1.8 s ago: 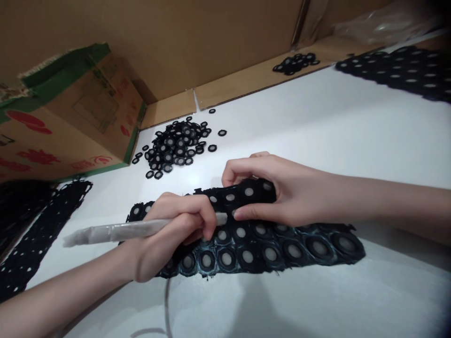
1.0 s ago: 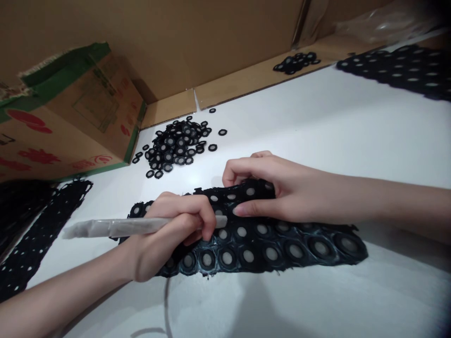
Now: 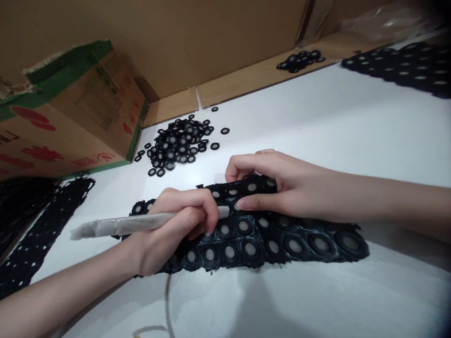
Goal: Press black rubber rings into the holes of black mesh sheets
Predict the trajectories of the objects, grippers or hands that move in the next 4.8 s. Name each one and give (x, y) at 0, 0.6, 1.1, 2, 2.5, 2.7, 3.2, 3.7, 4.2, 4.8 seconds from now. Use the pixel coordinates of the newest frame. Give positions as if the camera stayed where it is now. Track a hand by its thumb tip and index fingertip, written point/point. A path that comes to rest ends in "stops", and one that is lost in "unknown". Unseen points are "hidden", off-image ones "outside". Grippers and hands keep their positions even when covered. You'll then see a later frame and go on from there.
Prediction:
white pen-shaped tool: (150, 222) (150, 224) (144, 235) (140, 241) (144, 252) (148, 250) (152, 239) (153, 230) (155, 227) (165, 233)
black rubber mesh sheet with rings: (244, 227) (244, 227) (243, 223) (241, 216) (240, 216) (240, 217) (240, 218) (241, 217) (242, 204) (245, 202)
left hand: (201, 209)/(205, 235) (200, 210)/(204, 239) (198, 205)/(208, 228) (200, 220)/(207, 248) (201, 220)/(207, 249) (203, 222)/(208, 251) (204, 221)/(207, 250) (203, 220)/(206, 251) (208, 204)/(213, 233) (210, 210)/(218, 236)
right hand: (238, 201)/(235, 192) (239, 202)/(232, 192) (239, 222)/(233, 192) (244, 214)/(231, 181) (245, 215)/(231, 182) (246, 215)/(231, 183) (247, 217)/(232, 185) (248, 218)/(232, 187) (249, 203)/(236, 177) (248, 204)/(235, 172)

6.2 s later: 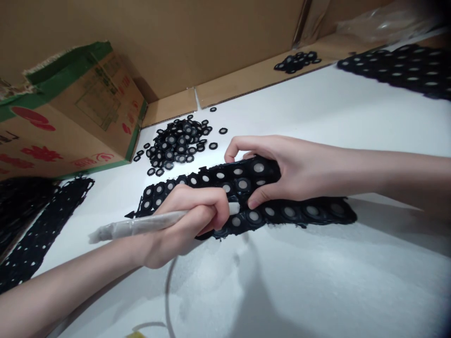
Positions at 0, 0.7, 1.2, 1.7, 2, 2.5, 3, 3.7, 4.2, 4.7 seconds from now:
white pen-shaped tool: (163, 222) (163, 224) (163, 222) (166, 227) (164, 217) (165, 225) (165, 229) (164, 229) (157, 222) (157, 232)
left hand: (209, 207)/(208, 235) (209, 209)/(205, 234) (211, 207)/(217, 232) (213, 212)/(210, 239) (212, 207)/(212, 233) (212, 212)/(209, 239) (212, 214)/(209, 239) (212, 215)/(208, 239) (208, 210)/(210, 239) (207, 215)/(215, 244)
right hand: (244, 202)/(231, 167) (243, 200)/(230, 166) (244, 200)/(229, 165) (242, 197)/(231, 166) (241, 199)/(232, 166) (241, 198)/(232, 166) (242, 199)/(231, 166) (242, 198)/(231, 165) (243, 199)/(231, 167) (255, 222)/(227, 174)

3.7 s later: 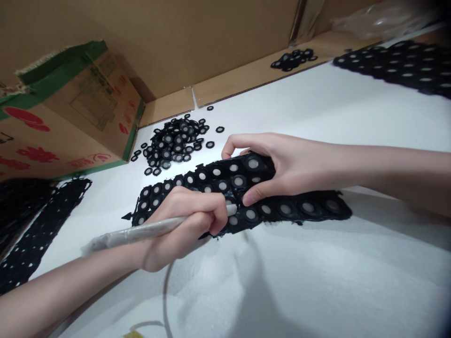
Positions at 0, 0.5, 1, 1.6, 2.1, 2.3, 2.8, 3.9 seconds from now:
white pen-shaped tool: (160, 228) (153, 221) (153, 231) (145, 268) (147, 259) (149, 262) (157, 264) (159, 236)
black rubber mesh sheet with rings: (240, 197) (240, 197) (243, 201) (241, 205) stops
left hand: (208, 213)/(205, 237) (204, 208)/(207, 237) (203, 214)/(211, 242) (206, 237)/(216, 275) (205, 234)/(217, 266) (208, 234)/(216, 268) (218, 238)/(216, 273) (215, 227)/(218, 263)
right hand: (238, 196)/(227, 163) (239, 197)/(227, 166) (251, 220)/(224, 172) (259, 222)/(215, 178) (261, 223)/(217, 182) (262, 223)/(216, 181) (262, 224)/(216, 188) (266, 223)/(224, 192)

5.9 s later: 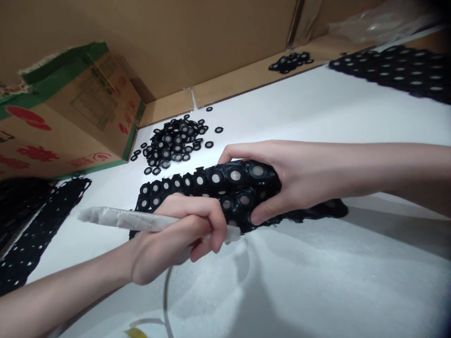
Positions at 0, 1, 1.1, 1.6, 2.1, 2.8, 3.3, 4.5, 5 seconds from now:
white pen-shaped tool: (156, 223) (150, 189) (151, 189) (154, 197) (153, 195) (149, 185) (150, 188) (151, 214) (158, 216)
black rubber mesh sheet with rings: (238, 199) (225, 198) (225, 198) (225, 197) (224, 198) (219, 202) (216, 201) (227, 203) (227, 203)
left hand: (208, 227)/(210, 253) (186, 173)/(194, 191) (187, 173)/(195, 191) (191, 179)/(192, 197) (192, 180)/(191, 198) (184, 178)/(188, 192) (177, 178)/(182, 193) (189, 193)/(195, 214) (196, 197)/(196, 219)
right hand: (247, 215)/(226, 180) (222, 169)/(223, 171) (222, 168)/(224, 170) (223, 168)/(226, 172) (224, 168)/(226, 172) (218, 169)/(222, 172) (215, 189)/(222, 180) (225, 188)/(231, 186) (226, 188)/(233, 186)

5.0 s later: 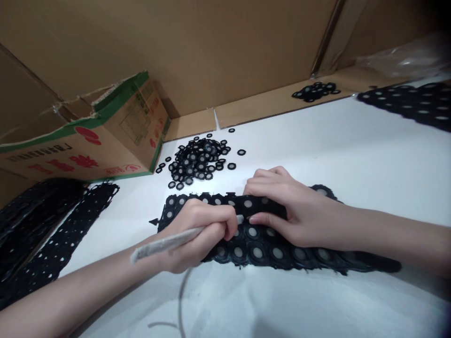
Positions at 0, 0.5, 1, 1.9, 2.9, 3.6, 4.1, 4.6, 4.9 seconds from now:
white pen-shaped tool: (187, 237) (183, 231) (175, 248) (182, 250) (172, 254) (178, 262) (179, 267) (187, 262) (187, 258)
black rubber mesh sheet with rings: (252, 231) (252, 231) (251, 230) (251, 231) (252, 236) (258, 240) stops
left hand: (224, 223)/(222, 245) (220, 218)/(222, 241) (217, 235)/(217, 264) (224, 240)/(219, 268) (216, 246)/(219, 279) (220, 258)/(226, 292) (224, 259)/(228, 294) (231, 265)/(228, 293) (230, 267)/(226, 296)
right hand: (251, 215)/(259, 215) (245, 218)/(248, 208) (253, 234)/(261, 216) (255, 235)/(249, 216) (258, 260)/(250, 220) (269, 266)/(249, 227) (269, 264)/(244, 225) (270, 266)/(249, 228) (272, 268)/(249, 230)

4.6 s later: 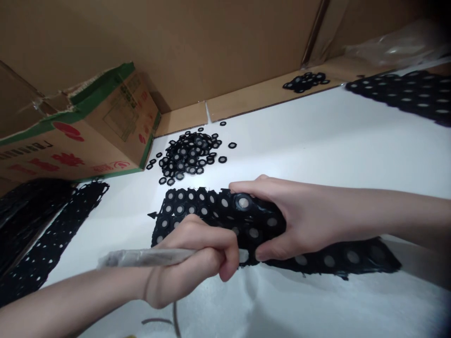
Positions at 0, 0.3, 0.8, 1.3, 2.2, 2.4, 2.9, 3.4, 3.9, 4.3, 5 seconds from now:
white pen-shaped tool: (173, 256) (174, 253) (176, 230) (167, 197) (175, 208) (175, 208) (161, 212) (168, 226) (172, 226) (173, 225) (160, 227)
black rubber mesh sheet with rings: (247, 231) (248, 232) (249, 221) (241, 215) stops
left hand: (218, 256)/(214, 284) (217, 258)/(212, 287) (211, 241)/(210, 269) (198, 190)/(203, 206) (206, 193)/(207, 213) (207, 194)/(208, 214) (197, 194)/(201, 217) (205, 207)/(207, 228) (209, 208)/(207, 230) (211, 210)/(208, 233) (202, 211)/(205, 236)
right hand: (258, 255)/(238, 220) (259, 257)/(237, 222) (255, 242)/(245, 205) (230, 182)/(232, 185) (235, 182)/(234, 187) (238, 179)/(234, 187) (234, 199)/(234, 190) (233, 200)/(238, 193) (236, 200)/(239, 195) (236, 199)/(241, 195) (237, 221)/(231, 194)

